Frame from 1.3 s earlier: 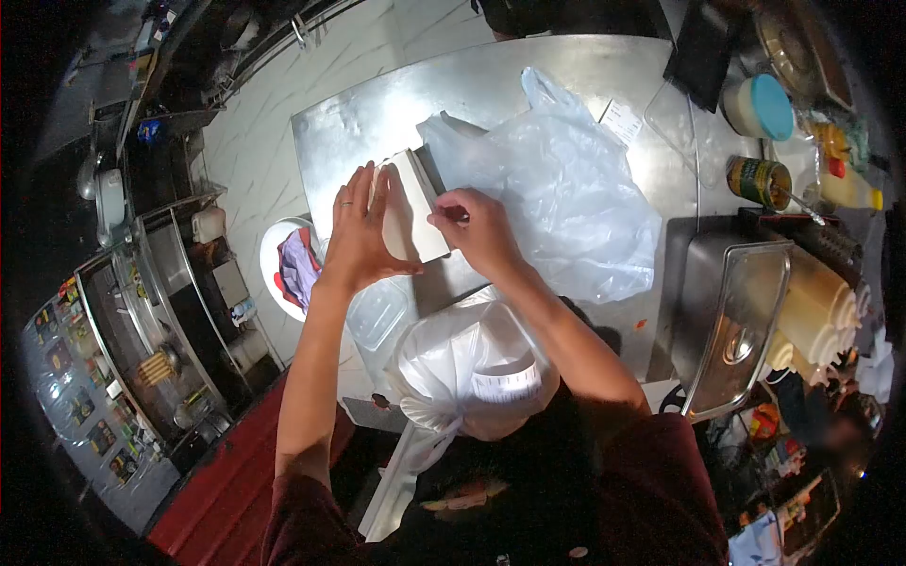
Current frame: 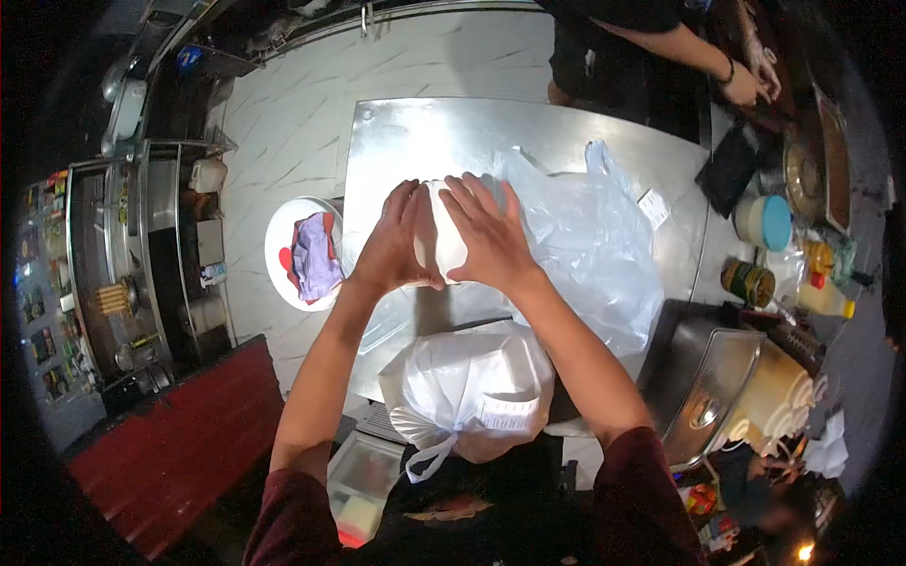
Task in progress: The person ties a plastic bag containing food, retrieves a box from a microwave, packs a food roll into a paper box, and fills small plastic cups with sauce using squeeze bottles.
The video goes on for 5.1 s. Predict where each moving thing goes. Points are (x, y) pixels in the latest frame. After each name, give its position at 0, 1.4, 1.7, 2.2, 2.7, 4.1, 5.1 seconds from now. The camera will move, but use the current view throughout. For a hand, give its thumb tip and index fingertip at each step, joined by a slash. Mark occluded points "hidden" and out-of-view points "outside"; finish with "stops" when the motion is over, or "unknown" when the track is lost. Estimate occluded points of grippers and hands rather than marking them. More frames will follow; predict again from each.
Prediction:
white paper food box: (442, 231) (446, 232) (451, 231) (455, 230) (465, 233) (455, 239) (451, 239)
left hand: (439, 288)/(420, 184) (438, 270)/(444, 188) (441, 276)/(458, 193) (436, 296)/(470, 204) (440, 290)/(469, 196) (460, 213)/(404, 172) (459, 219)/(430, 181)
right hand: (456, 273)/(447, 196) (472, 275)/(474, 189) (471, 279)/(485, 228) (471, 262)/(483, 231) (476, 261)/(485, 229) (489, 245)/(480, 230) (466, 258)/(473, 240)

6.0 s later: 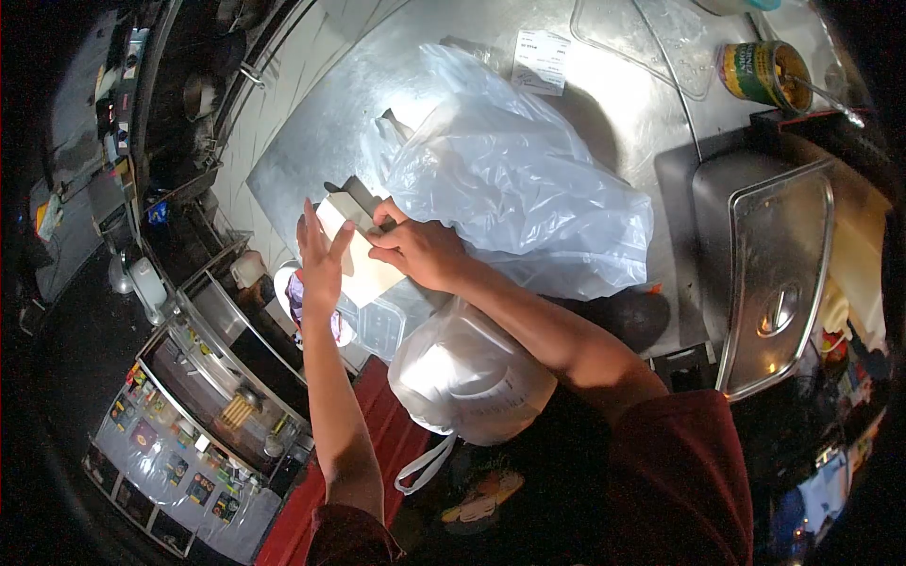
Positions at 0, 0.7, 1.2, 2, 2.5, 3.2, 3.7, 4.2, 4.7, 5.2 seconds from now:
white paper food box: (360, 246) (358, 248) (357, 249) (351, 247) (333, 259) (317, 284) (279, 336) (279, 336) (321, 290) (349, 251)
empty translucent plastic bag: (517, 181) (517, 181) (517, 181) (517, 181) (517, 181) (517, 181) (509, 193) (345, 347) (251, 444) (315, 280)
left hand: (346, 224)/(309, 202) (352, 224)/(317, 203) (361, 226)/(308, 204) (323, 234)/(310, 218) (322, 231)/(313, 219) (328, 246)/(305, 223) (409, 168)/(387, 157) (248, 464)/(217, 407) (257, 502)/(250, 493) (338, 291)/(331, 277)
right hand: (375, 259)/(376, 248) (374, 248)/(382, 243) (374, 254)/(383, 246) (375, 250)/(371, 231) (387, 289)/(328, 238) (383, 295)/(340, 249) (414, 258)/(403, 236) (355, 425)/(354, 387) (307, 290)/(293, 215) (348, 242)/(368, 216)

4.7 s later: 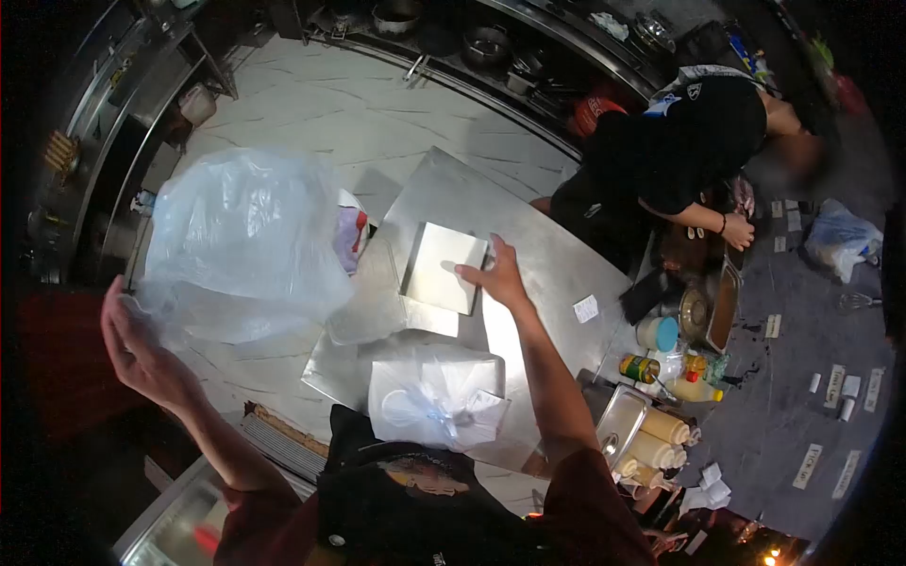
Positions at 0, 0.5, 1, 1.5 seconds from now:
white paper food box: (444, 267) (449, 268) (477, 272) (517, 290)
empty translucent plastic bag: (243, 248) (357, 232) (359, 217) (487, 193)
left hand: (131, 299)/(125, 272) (426, 274)/(417, 260) (429, 267)/(430, 244) (529, 271)/(550, 253)
right hand: (464, 263)/(498, 235) (461, 266)/(469, 268) (494, 262)/(485, 263) (545, 279)/(527, 274)

